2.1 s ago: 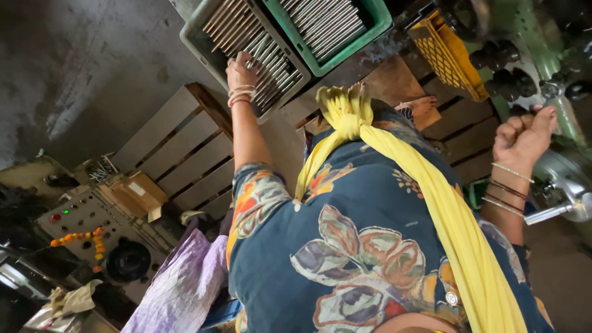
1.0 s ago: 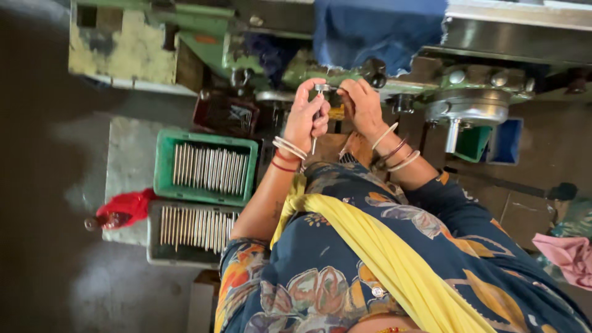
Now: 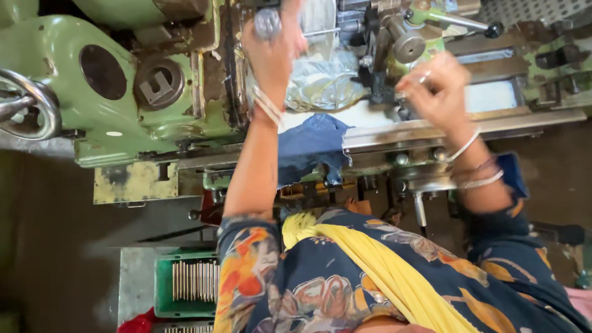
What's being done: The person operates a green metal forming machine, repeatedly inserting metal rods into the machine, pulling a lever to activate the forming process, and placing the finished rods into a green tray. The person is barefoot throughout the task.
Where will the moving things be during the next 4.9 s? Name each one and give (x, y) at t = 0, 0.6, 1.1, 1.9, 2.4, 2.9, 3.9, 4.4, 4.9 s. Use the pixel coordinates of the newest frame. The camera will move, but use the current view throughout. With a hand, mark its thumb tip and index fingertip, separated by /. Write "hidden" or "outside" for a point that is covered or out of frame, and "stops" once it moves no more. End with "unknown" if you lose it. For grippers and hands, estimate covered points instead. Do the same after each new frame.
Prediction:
steel rod: (270, 33) (333, 38) (320, 28) (318, 27) (319, 27) (315, 35) (315, 35) hidden hidden
steel rod: (316, 33) (324, 27) (323, 35) (322, 46) (320, 47) (322, 57) hidden hidden (194, 209)
small metal ring clamp: (267, 23) (305, 25) (294, 31) (293, 34) (290, 35) (277, 43) hidden hidden hidden
small metal ring clamp: hidden (291, 30) (292, 37) (293, 49) (288, 50) (293, 55) (198, 189) (154, 251) (181, 216)
left hand: (297, 14)/(297, 44) (308, 3)/(319, 15) (295, 10)/(303, 14) (287, 10)/(297, 13) (285, 12)/(300, 12) (336, 66)/(318, 58) (154, 219)/(157, 236) (160, 236)/(169, 255) (186, 211)/(189, 224)
right hand: (408, 84)/(412, 88) (483, 12)/(487, 12) (479, 36)/(479, 32) (485, 13)/(479, 15) (489, 33)/(489, 18) unknown

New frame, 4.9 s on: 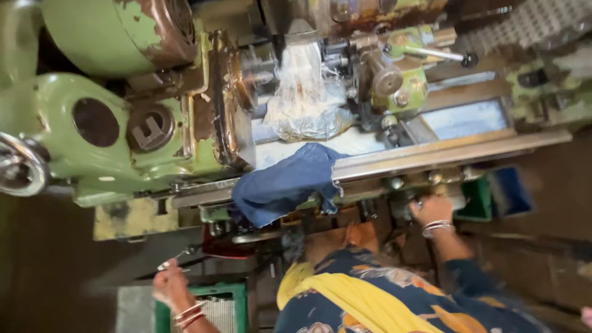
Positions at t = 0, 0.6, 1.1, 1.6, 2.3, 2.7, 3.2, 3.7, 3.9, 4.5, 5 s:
steel rod: (178, 257) (200, 251) (222, 259) (245, 268) (215, 313) hidden hidden hidden hidden hidden hidden
steel rod: hidden hidden hidden hidden hidden hidden outside (204, 300) (255, 250) (251, 255) (265, 281)
small metal ring clamp: (164, 266) (194, 253) (279, 241) (277, 259) (328, 196) (356, 202) (320, 202) (296, 223) (275, 225) (259, 244) (301, 291)
left hand: (170, 260)/(173, 274) (207, 244)/(203, 250) (281, 244)/(271, 235) (276, 262)/(268, 257) (215, 309)/(214, 302) outside outside (208, 299)/(213, 296) (256, 254)/(250, 236) (256, 250)/(251, 245) (305, 286)/(291, 290)
right hand: (409, 203)/(423, 205) (420, 197)/(433, 200) (291, 231)/(290, 237) (282, 256)/(282, 260) (338, 197)/(340, 200) (363, 202)/(362, 208) (329, 202)/(329, 209) (306, 227)/(310, 231) (287, 226)/(288, 234) (278, 228)/(279, 235) (305, 266)/(315, 288)

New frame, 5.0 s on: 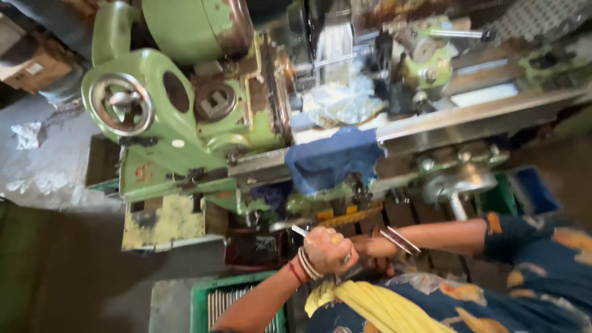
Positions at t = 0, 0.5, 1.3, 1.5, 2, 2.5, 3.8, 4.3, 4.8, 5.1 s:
steel rod: (333, 61) (333, 61) (344, 53) (345, 54) (347, 53) (346, 52) (347, 63) (340, 61) (331, 60) (320, 135)
steel rod: (316, 240) (314, 85) (346, 67) (352, 63) (354, 64) (353, 63) (342, 58) stops
small metal ring clamp: (314, 67) (314, 67) (314, 67) (314, 67) (314, 67) (314, 67) (321, 77) (285, 123) (245, 174) (219, 208)
small metal ring clamp: (348, 256) (311, 80) (333, 54) (331, 54) (330, 54) (329, 53) (319, 62) (319, 59) hidden hidden
left hand: (354, 243)/(341, 247) (338, 62)/(327, 85) (334, 39)/(338, 48) (333, 40)/(339, 47) (331, 39)/(335, 47) (330, 37)/(332, 46) (316, 41)/(323, 41) (370, 57)/(356, 53) (339, 69)/(323, 58) (230, 195)/(222, 198)
right hand: (346, 239)/(358, 259) (407, 146)/(407, 145) (484, 27)/(486, 27) (484, 30)/(486, 30) (487, 31)/(488, 30) (486, 29)/(487, 30) (480, 45)/(481, 40) outside (538, 132)/(538, 131) (418, 193)/(414, 196)

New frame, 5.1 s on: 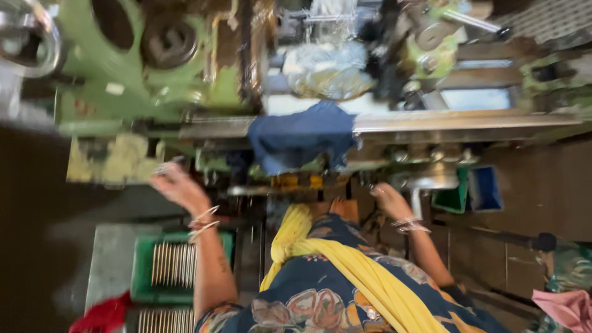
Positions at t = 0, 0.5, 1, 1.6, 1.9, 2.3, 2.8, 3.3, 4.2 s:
steel rod: (285, 112) (253, 215) (240, 219) (231, 223) (233, 224) (234, 228) (260, 202) hidden hidden
small metal ring clamp: (165, 169) (274, 197) (260, 202) (248, 207) (251, 209) (256, 217) (257, 196) (338, 166) (304, 185)
left hand: (176, 160)/(167, 161) (277, 200)/(264, 191) (264, 205)/(249, 195) (255, 208)/(237, 201) (257, 213)/(242, 202) (257, 214)/(247, 212) (262, 196)/(254, 195) unknown
right hand: (377, 187)/(372, 187) (284, 186)/(285, 190) (271, 196)/(272, 201) (258, 199)/(261, 207) (257, 202)/(260, 210) (262, 209)/(265, 216) (269, 182)/(273, 185) (348, 166)/(350, 168) (312, 180)/(314, 186)

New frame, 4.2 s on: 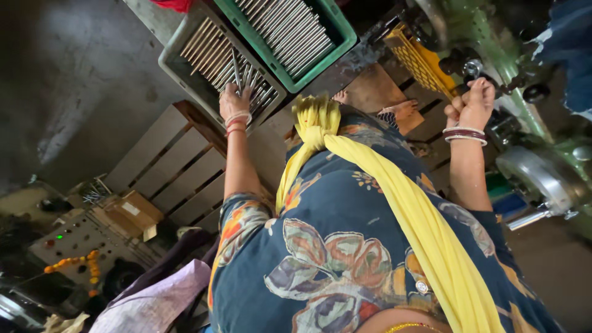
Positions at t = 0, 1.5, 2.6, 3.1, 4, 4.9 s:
steel rod: (237, 72) (418, 51) outside outside outside outside
small metal ring clamp: (473, 70) (453, 67) outside outside outside outside
left hand: (250, 82)/(237, 82) (451, 79)/(455, 56) outside outside outside outside
right hand: (485, 75)/(476, 83) (470, 64)/(453, 73) outside outside outside outside

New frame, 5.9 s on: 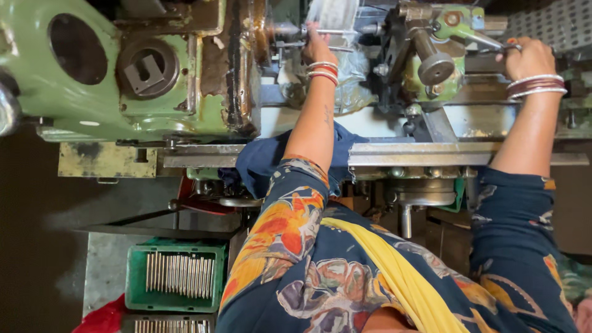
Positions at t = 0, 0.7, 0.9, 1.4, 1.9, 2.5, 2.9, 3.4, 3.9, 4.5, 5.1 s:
steel rod: (335, 48) (331, 48) (331, 47) (339, 44) (339, 44) (340, 44) (282, 148) (228, 245) (243, 221) hidden hidden
small metal ring clamp: (298, 45) (282, 48) (283, 48) (287, 43) (290, 45) (213, 133) (162, 191) (251, 219) (246, 209) (317, 168) (316, 170)
steel lever with black knob: (484, 40) (478, 45) (477, 47) (473, 51) (481, 47) (481, 47) (481, 47) hidden hidden hidden hidden
left hand: (299, 3)/(313, 8) (298, 1)/(311, 2) (298, 0)/(311, 2) outside/(314, 0) (374, 37)/(357, 41) (351, 50)/(333, 32) (161, 187)/(162, 187) (249, 228)/(235, 221) (242, 213)/(236, 210) (223, 274)/(211, 273) outside
right hand: (507, 44)/(497, 51) (478, 76)/(472, 67) (513, 56)/(508, 47) (493, 66)/(500, 58) outside (488, 172)/(490, 165) (331, 210)/(331, 209) (261, 211)/(260, 215) (251, 201)/(254, 203) (322, 173)/(325, 174) (320, 174)/(324, 176)

